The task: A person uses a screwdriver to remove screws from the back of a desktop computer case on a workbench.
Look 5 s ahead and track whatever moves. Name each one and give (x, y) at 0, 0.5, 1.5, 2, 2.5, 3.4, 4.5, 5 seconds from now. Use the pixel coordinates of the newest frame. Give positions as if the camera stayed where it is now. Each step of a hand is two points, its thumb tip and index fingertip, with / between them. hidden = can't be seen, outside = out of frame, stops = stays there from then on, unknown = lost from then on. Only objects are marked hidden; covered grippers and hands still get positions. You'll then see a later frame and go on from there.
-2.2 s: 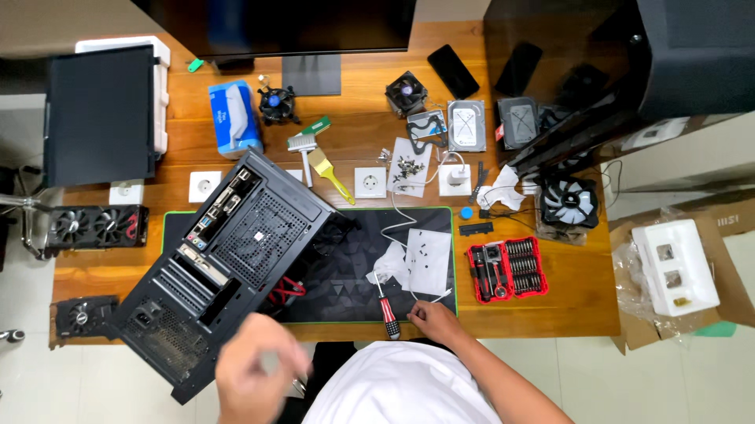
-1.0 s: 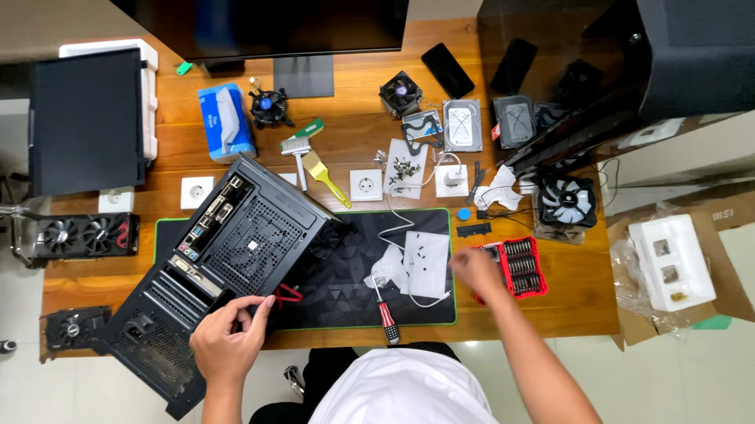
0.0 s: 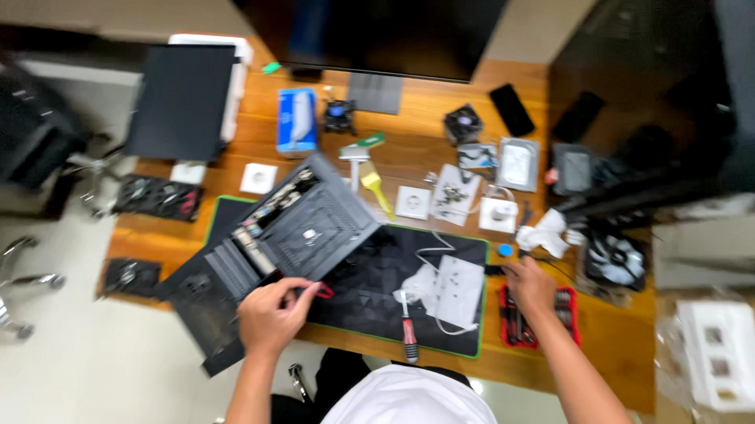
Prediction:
black slot cover plate: (497, 270) (437, 280) (293, 349) (248, 334) (234, 329) (234, 304) (239, 303) (245, 298)
left hand: (316, 285)/(310, 288) (314, 289)/(307, 293) (289, 352)/(294, 333) (248, 336)/(253, 323) (233, 335)/(240, 332) (230, 316)/(229, 308) (233, 316)/(229, 305) (235, 313)/(235, 304)
right hand: (505, 270)/(503, 267) (444, 284)/(444, 279) (326, 342)/(315, 337) (281, 320)/(275, 316) (266, 314)/(262, 309) (268, 278)/(262, 284) (273, 276)/(270, 282) (278, 277)/(271, 278)

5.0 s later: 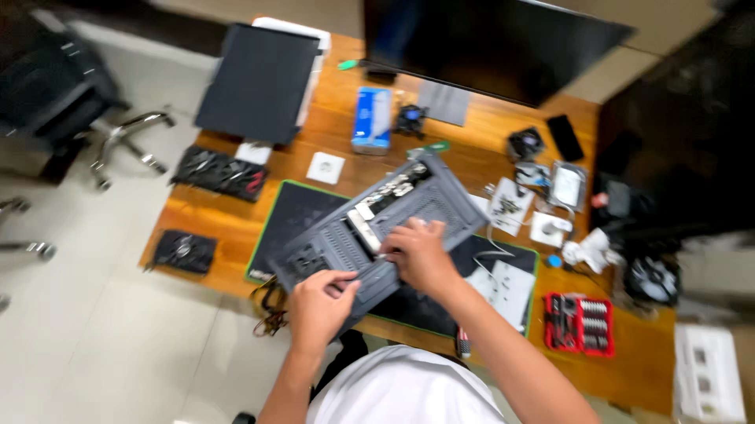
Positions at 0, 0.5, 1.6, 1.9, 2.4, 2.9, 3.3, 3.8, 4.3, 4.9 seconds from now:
small screw: hidden hidden hidden hidden hidden hidden hidden (528, 280) (413, 275) (367, 276)
left hand: (356, 285)/(356, 276) (365, 275)/(361, 274) (363, 279)/(360, 272) (363, 280)/(360, 273) (369, 277)/(357, 262) (366, 273)/(367, 265) (366, 276)/(371, 271) (370, 278)/(376, 269) (364, 285)/(368, 276) (355, 287)/(359, 275)
right hand: (387, 257)/(385, 256) (382, 259)/(383, 250) (387, 261)/(386, 250) (396, 258)/(396, 250) (516, 316)/(514, 317) (544, 295)/(542, 301) (550, 300)/(541, 309) (524, 280)/(522, 280) (414, 283)/(410, 272) (375, 276)/(375, 277)

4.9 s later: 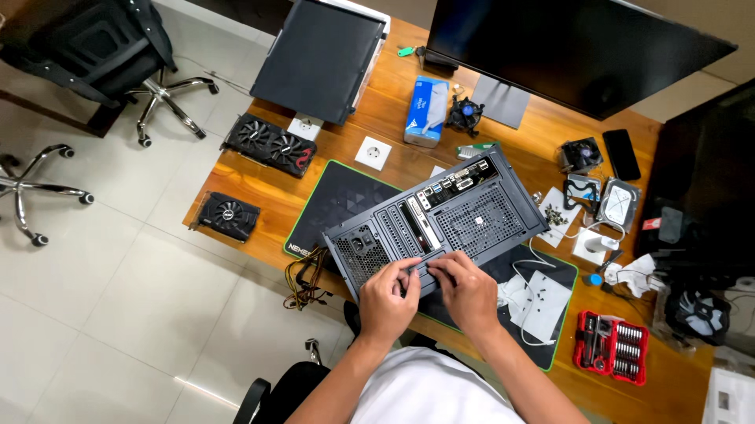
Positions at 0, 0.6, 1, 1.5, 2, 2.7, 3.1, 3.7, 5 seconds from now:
red and black screwdriver: (494, 332) (494, 332) (494, 332) (494, 332) (494, 332) (493, 333) (492, 333) (497, 335) (487, 274)
right hand: (432, 267)/(431, 268) (427, 271)/(434, 265) (432, 268)/(434, 267) (429, 269)/(435, 268) (428, 268)/(436, 269) (444, 276)/(450, 268) (499, 331)/(505, 329) (494, 335)/(495, 343) (481, 288)/(486, 266)

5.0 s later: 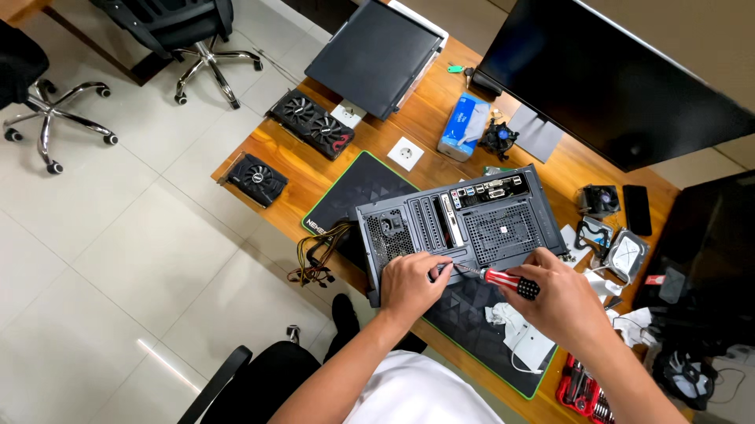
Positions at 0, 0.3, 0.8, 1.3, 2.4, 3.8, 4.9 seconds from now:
red and black screwdriver: (505, 280) (501, 277) (502, 275) (495, 270) (462, 263) (473, 263) (477, 266)
right hand: (500, 290)/(507, 271) (497, 288)/(503, 267) (506, 290)/(506, 271) (501, 287)/(498, 269) (491, 292)/(466, 274) (497, 279)/(489, 274) (502, 280)/(490, 266)

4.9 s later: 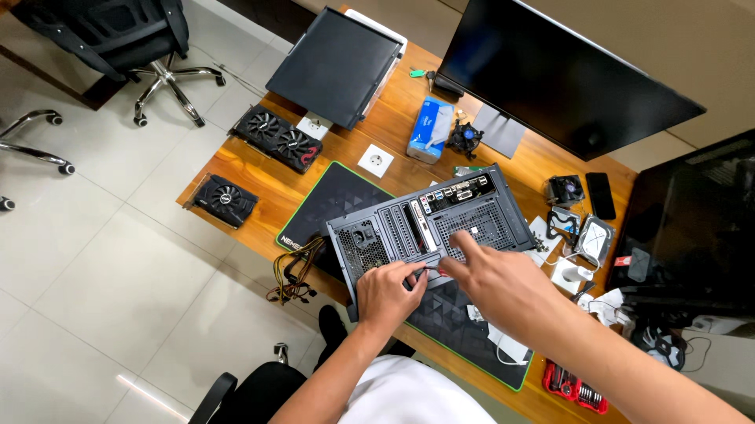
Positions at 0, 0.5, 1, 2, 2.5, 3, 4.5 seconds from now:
right hand: (468, 282)/(456, 269) (467, 293)/(461, 264) (455, 285)/(455, 257) (443, 270)/(470, 273) (449, 277)/(462, 274) (451, 276)/(462, 272) (454, 286)/(459, 273)

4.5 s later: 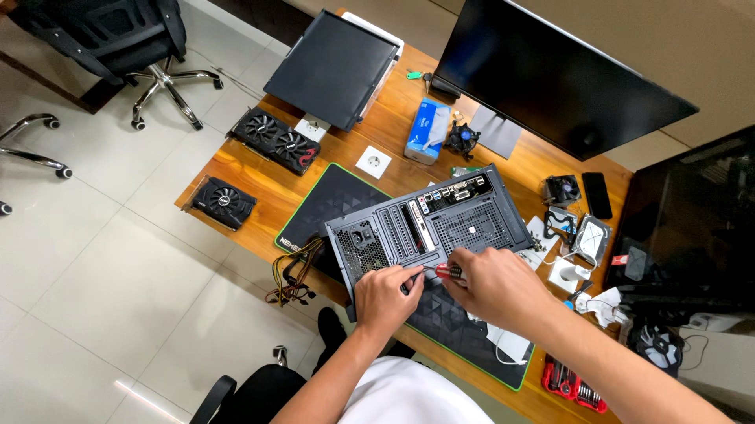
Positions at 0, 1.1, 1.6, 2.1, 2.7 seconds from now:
left hand: (422, 277)/(423, 272) (398, 267)/(398, 267) (394, 265)/(399, 260) (390, 275)/(400, 263) (388, 279)/(400, 259)
right hand: (451, 286)/(456, 273) (451, 291)/(452, 279) (447, 281)/(441, 273) (445, 280)/(442, 273) (436, 274)/(440, 267)

